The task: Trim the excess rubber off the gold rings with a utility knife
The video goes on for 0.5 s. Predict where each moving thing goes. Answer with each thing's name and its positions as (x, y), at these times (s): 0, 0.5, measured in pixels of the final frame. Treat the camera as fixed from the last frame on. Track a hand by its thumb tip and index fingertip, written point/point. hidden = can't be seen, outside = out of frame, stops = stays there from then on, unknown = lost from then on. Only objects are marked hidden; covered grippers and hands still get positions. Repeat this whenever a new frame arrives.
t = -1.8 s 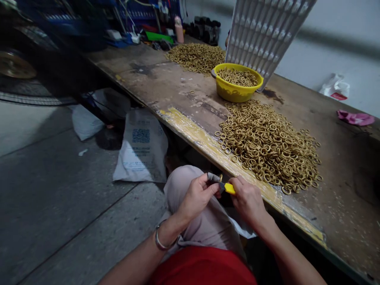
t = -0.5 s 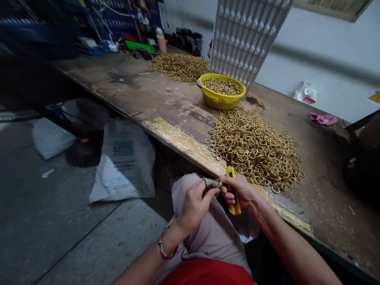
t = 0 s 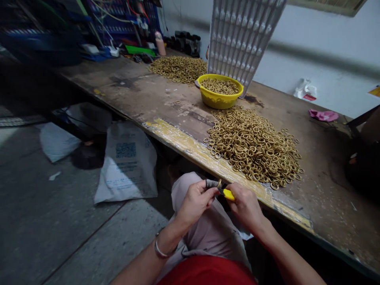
yellow utility knife: (229, 195) (242, 171)
gold ring: (220, 184) (234, 203)
left hand: (222, 188)/(217, 193) (232, 207)/(228, 214)
right hand: (230, 195)/(227, 196) (245, 173)/(242, 174)

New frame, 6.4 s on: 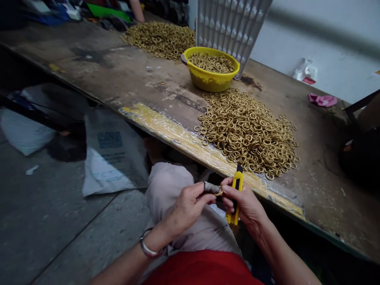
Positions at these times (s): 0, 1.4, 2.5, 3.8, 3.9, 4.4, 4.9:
yellow utility knife: (236, 194) (200, 145) (220, 182) (219, 138) (218, 137) (250, 144) (244, 166)
gold ring: hidden (194, 166) (197, 182) hidden hidden hidden hidden
left hand: (213, 195)/(214, 200) (195, 163)/(197, 166) (215, 176)/(209, 182) (217, 184)/(215, 188) (218, 181)/(216, 186) (227, 155)/(230, 150) (222, 151)/(229, 152)
right hand: (223, 186)/(223, 187) (208, 147)/(206, 149) (223, 182)/(217, 183) (225, 136)/(223, 138) (225, 135)/(222, 138) (252, 148)/(246, 144) (249, 169)/(241, 158)

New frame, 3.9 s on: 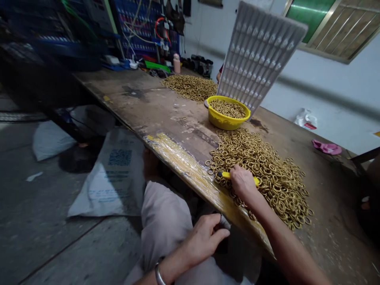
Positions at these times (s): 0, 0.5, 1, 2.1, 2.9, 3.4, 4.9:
yellow utility knife: (229, 175) (261, 189) (253, 213) (251, 233) (229, 220) (235, 195) (251, 201)
gold ring: hidden hidden hidden (234, 227) (223, 214) (234, 249) hidden
left hand: (226, 231)/(223, 237) (237, 198)/(240, 193) (232, 193)/(238, 194) (241, 238)/(236, 236) (220, 221)/(217, 230) (231, 258)/(228, 258) (249, 274)/outside
right hand: (235, 175)/(232, 177) (263, 194)/(256, 188) (259, 218)/(250, 202) (238, 221)/(232, 222) (237, 216)/(232, 218) (240, 197)/(239, 198) (253, 203)/(247, 202)

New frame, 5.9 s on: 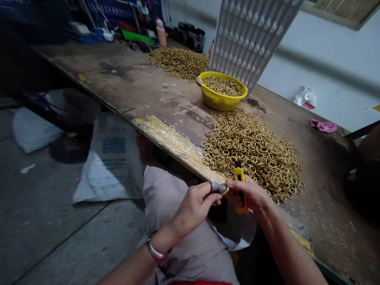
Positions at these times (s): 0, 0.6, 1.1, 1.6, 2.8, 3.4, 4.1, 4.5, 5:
yellow utility knife: (240, 187) (235, 201) (230, 170) (238, 186) (235, 183) (233, 170) (236, 196) (229, 198) (224, 170)
gold ring: (224, 190) (225, 194) (230, 227) hidden hidden hidden hidden hidden hidden
gold ring: hidden hidden hidden (222, 188) (227, 210) hidden hidden hidden hidden
gold ring: hidden hidden hidden hidden hidden hidden (219, 189) (221, 191) (231, 220)
left hand: (220, 193)/(221, 200) (230, 207)/(226, 211) (234, 234)/(230, 229) (217, 192)/(218, 192) (224, 216)/(220, 224) (222, 210)/(220, 210) (219, 195)/(217, 197) (219, 195)/(221, 196) (226, 224)/(227, 228)
right hand: (227, 182)/(233, 190) (242, 193)/(238, 196) (235, 172)/(232, 173) (224, 182)/(230, 189) (241, 187)/(238, 188) (229, 173)/(230, 177) (229, 195)/(231, 204) (233, 194)/(230, 197) (232, 173)/(228, 171)

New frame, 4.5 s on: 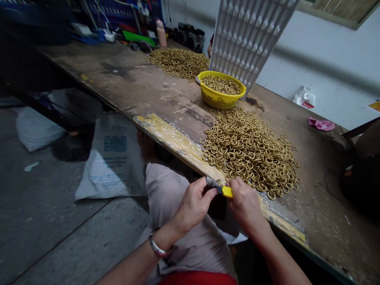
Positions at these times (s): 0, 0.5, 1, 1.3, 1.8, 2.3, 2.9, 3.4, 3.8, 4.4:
yellow utility knife: (227, 192) (222, 165) (220, 162) (240, 159) (241, 168) (245, 167) (237, 166) (236, 181) (238, 191) (229, 194)
gold ring: (218, 184) (228, 212) hidden hidden hidden hidden hidden hidden hidden hidden
gold ring: hidden hidden hidden hidden hidden hidden (221, 166) (220, 188) stops
left hand: (216, 187)/(218, 188) (223, 216)/(224, 220) (221, 210)/(219, 213) (214, 187)/(213, 191) (224, 168)/(222, 165) (222, 159)/(218, 164) (222, 167)/(221, 170) (219, 189)/(215, 190) (220, 193)/(220, 195) (216, 192)/(215, 196)
right hand: (230, 188)/(228, 191) (229, 168)/(226, 166) (226, 164)/(224, 165) (229, 158)/(233, 166) (228, 168)/(232, 175) (234, 163)/(235, 171) (222, 164)/(224, 166) (220, 181)/(219, 178) (224, 188)/(219, 185) (233, 191)/(224, 185)

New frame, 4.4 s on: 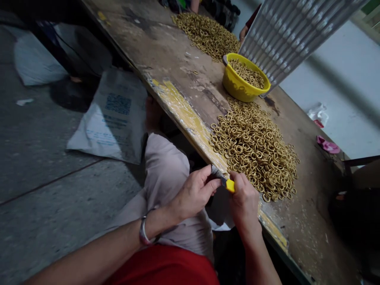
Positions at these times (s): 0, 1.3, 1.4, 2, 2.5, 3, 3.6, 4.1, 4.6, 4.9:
yellow utility knife: (230, 185) (245, 184) (246, 184) (244, 191) (226, 190) (242, 159) (241, 158) (237, 177) (232, 174) (236, 159)
gold ring: hidden (218, 190) (219, 191) (222, 180) (220, 177) (225, 198) hidden hidden hidden hidden
gold ring: hidden hidden hidden hidden hidden hidden (229, 162) (223, 174) (223, 180) (226, 198)
left hand: (222, 180)/(219, 183) (224, 186)/(217, 189) (225, 187)/(217, 192) (226, 182)/(219, 186) (218, 185)/(215, 188) (222, 207)/(214, 208) (221, 166)/(216, 168) (226, 180)/(219, 180) (223, 186)/(218, 188) (225, 206)/(220, 204)
right hand: (234, 184)/(227, 175) (223, 183)/(227, 177) (224, 184)/(228, 179) (230, 184)/(226, 182) (230, 189)/(221, 181) (245, 161)/(239, 157) (231, 159)/(229, 159) (228, 177)/(221, 173) (239, 178)/(232, 173) (239, 162)/(234, 156)

